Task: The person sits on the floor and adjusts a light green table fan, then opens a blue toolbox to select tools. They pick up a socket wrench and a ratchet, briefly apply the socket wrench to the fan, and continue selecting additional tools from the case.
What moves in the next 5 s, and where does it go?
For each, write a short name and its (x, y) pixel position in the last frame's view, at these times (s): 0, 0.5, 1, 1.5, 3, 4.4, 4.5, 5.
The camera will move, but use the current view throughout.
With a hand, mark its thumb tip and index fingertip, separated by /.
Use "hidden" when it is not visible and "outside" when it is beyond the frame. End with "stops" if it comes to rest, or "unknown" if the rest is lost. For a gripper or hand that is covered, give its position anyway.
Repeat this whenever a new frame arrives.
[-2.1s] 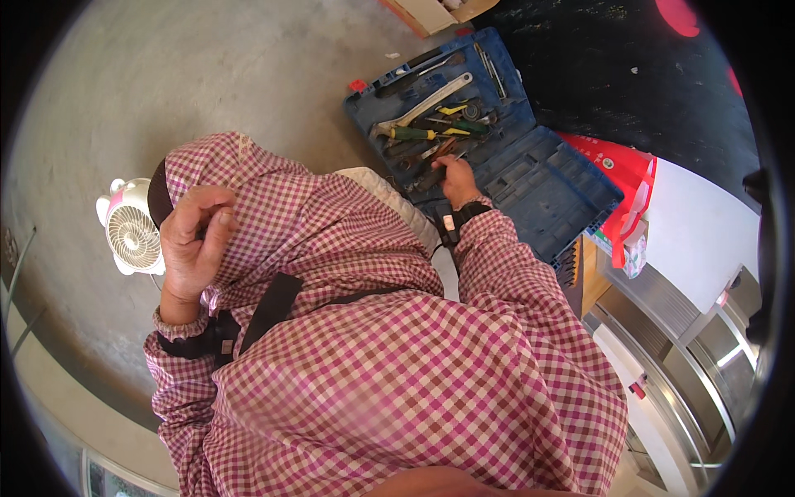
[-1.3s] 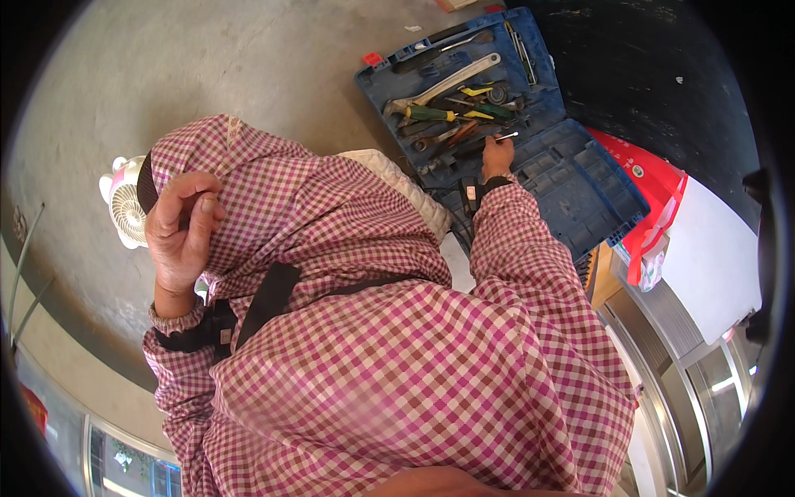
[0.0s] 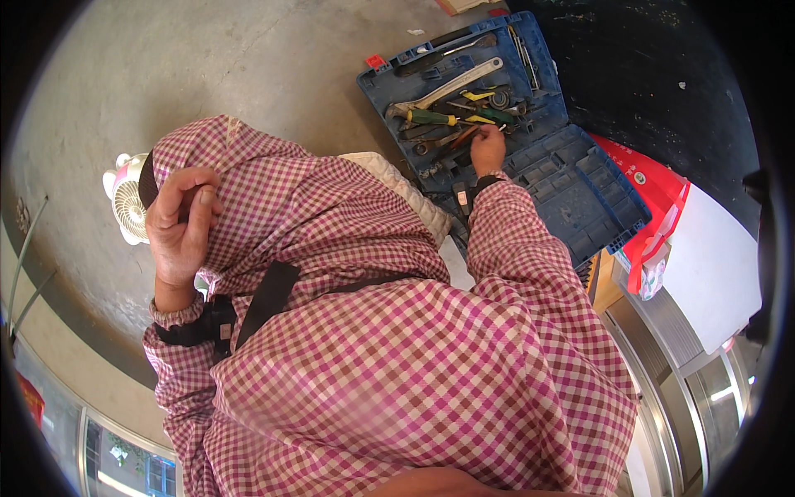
gray-handled screwdriver: hidden hidden hidden (423, 126) (339, 137) (135, 235) (133, 236) (219, 152)
screwdriver with green and yellow handle: (445, 119) (444, 126) (430, 120) hidden (459, 143) stops
right hand: (476, 136)/(482, 127) (443, 130)/(438, 119) (429, 131)/(424, 116) (431, 142)/(426, 136) (348, 136)/(334, 121) (123, 170)/(105, 132) (118, 176)/(99, 138) (310, 57)/(297, 41)

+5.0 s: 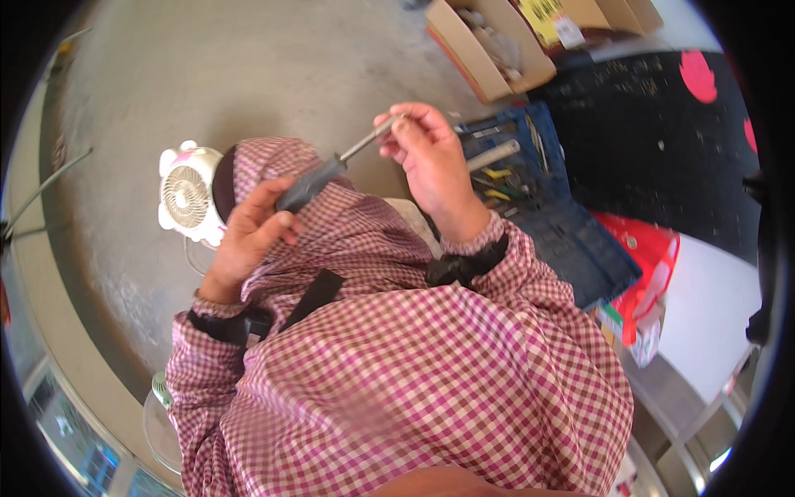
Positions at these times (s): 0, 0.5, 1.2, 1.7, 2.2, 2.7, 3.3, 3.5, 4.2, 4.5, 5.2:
ratchet wrench with dark grip: (478, 134) (478, 134) (478, 134) (478, 134) (478, 134) (478, 134) (478, 134) (500, 126) (498, 130) (502, 130) (505, 131)
gray-handled screwdriver: (339, 162) (479, 175) (476, 190) (476, 187) (476, 187) (476, 187) hidden hidden hidden hidden hidden
left hand: (293, 206)/(297, 179) (272, 185)/(279, 163) (286, 188)/(295, 166) (289, 188)/(298, 166) unknown
right hand: (414, 120)/(407, 108) (507, 164)/(506, 163) (496, 186)/(499, 185) (498, 182)/(506, 166) (495, 192)/(504, 174) (505, 179)/(515, 160) (489, 154)/(499, 132) (469, 144)/(471, 122) (485, 154)/(491, 139) (481, 141)/(493, 135) (490, 146)/(494, 135)

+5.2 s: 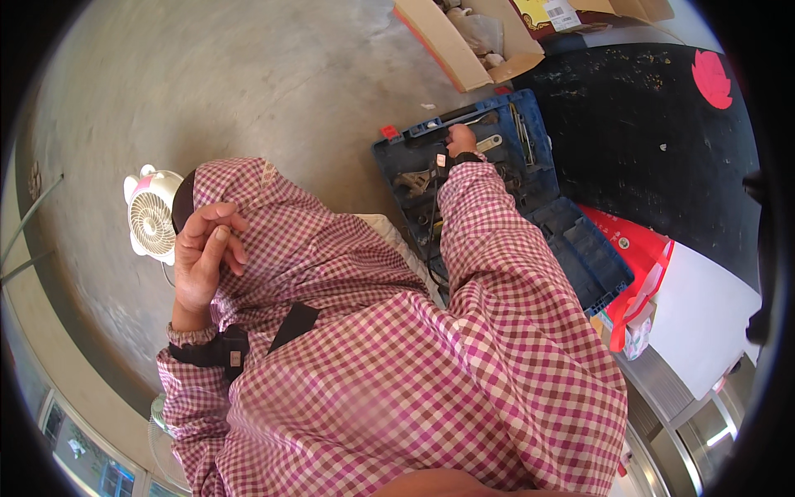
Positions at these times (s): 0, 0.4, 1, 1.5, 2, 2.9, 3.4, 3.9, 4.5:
ratchet wrench with dark grip: (457, 125) (455, 126) (454, 129) (440, 153) (129, 259) (107, 404) (128, 395) (119, 347) (109, 342)
left hand: (221, 228)/(230, 206) (214, 231)/(223, 208) (208, 231)/(218, 210) (209, 233)/(218, 214) (149, 335)/(163, 301) (148, 432)/(159, 397) (146, 406)/(161, 384) (136, 344)/(148, 339) (119, 339)/(131, 334)
right hand: (444, 144)/(446, 131) (442, 145)/(445, 135) (455, 120)/(450, 121) (444, 146)/(441, 146) (150, 257)/(143, 238) (84, 371)/(84, 357) (99, 367)/(103, 358) (79, 253)/(85, 218) (69, 255)/(54, 216)

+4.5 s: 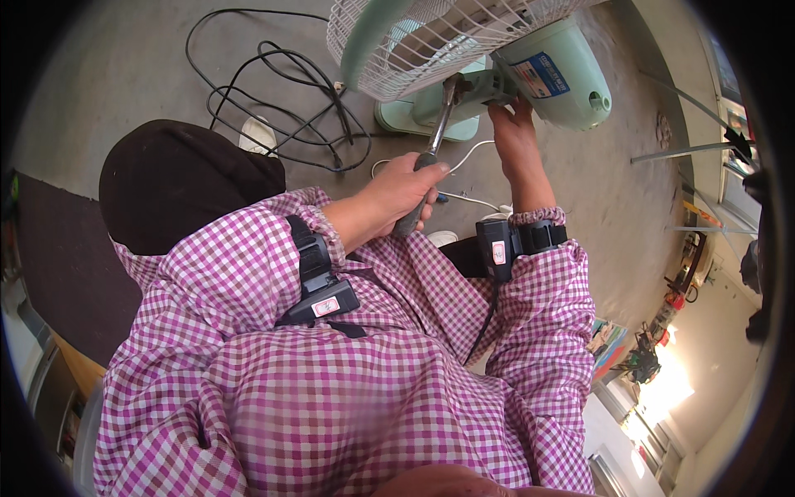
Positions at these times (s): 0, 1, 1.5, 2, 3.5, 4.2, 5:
blue plastic toolbox: (604, 365) (604, 365) (604, 365) (480, 390) (559, 381) stops
ratchet wrench with dark grip: (432, 149) (553, 209) (569, 272) (571, 278) (538, 246) (562, 321) (500, 353)
left hand: (446, 168)/(436, 179) (551, 219)/(543, 225) (555, 290)/(538, 277) (549, 291)/(531, 283) (524, 258)/(513, 252) (535, 292)/(541, 284) (527, 260)/(531, 261)
right hand: (493, 105)/(509, 84) (559, 218)/(547, 203) (562, 303)/(565, 292) (483, 347)/(479, 350) (464, 392)/(464, 384) (536, 306)/(534, 302) (478, 343)/(475, 340)

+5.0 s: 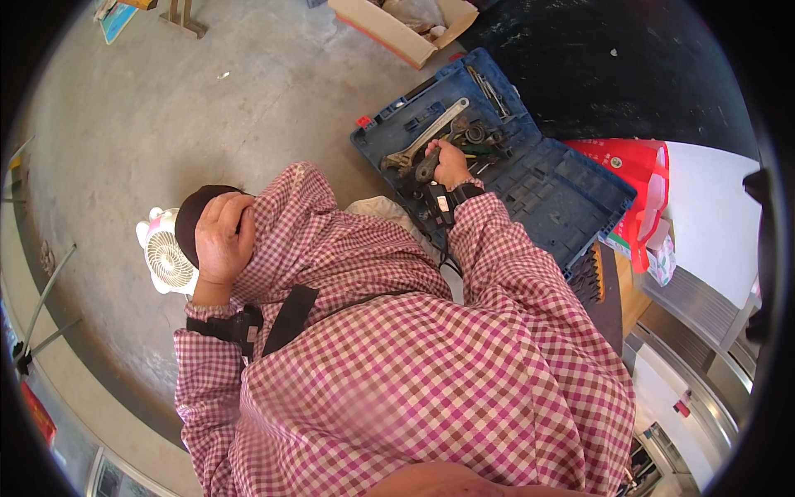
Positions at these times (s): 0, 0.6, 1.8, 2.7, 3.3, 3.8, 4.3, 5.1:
ratchet wrench with dark grip: (446, 147) (447, 132) (414, 114) stops
silver adjustable wrench: (429, 133) (429, 133) (429, 133) (446, 147) (465, 163) (462, 165) (463, 174) (463, 174)
left hand: (247, 210)/(248, 201) (240, 241)/(239, 225) (258, 234)/(260, 217) unknown
right hand: (439, 138)/(434, 139) (446, 123)/(440, 126) (450, 151)/(453, 150) (455, 149)/(454, 148) (477, 165)/(474, 160) (473, 166)/(470, 168) (471, 158)/(476, 144) (487, 155)/(486, 147)

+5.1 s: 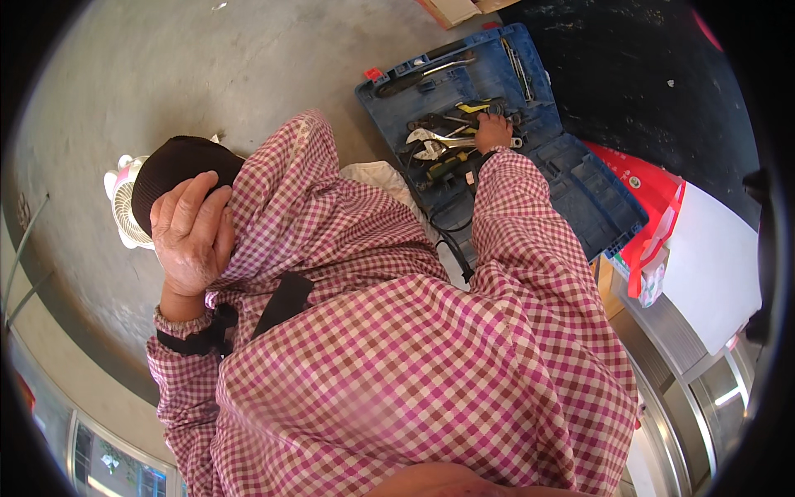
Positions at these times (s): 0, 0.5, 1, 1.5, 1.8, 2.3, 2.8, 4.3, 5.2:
dark green screwdriver: hidden hidden (439, 154) (433, 161) (433, 161) (433, 161) (423, 132) (407, 125) (407, 125)
yellow and black pliers: (470, 117) (470, 117) (470, 117) (470, 117) (473, 125) (468, 124) (459, 129) (441, 140) (429, 132)
right hand: (482, 127)/(481, 118) (486, 131)/(490, 117) (454, 159)/(450, 144) (439, 117)/(456, 111) (440, 117)/(454, 115) (443, 119)/(453, 113) (457, 119)/(455, 112) (446, 153)/(435, 141) (454, 117)/(447, 109)

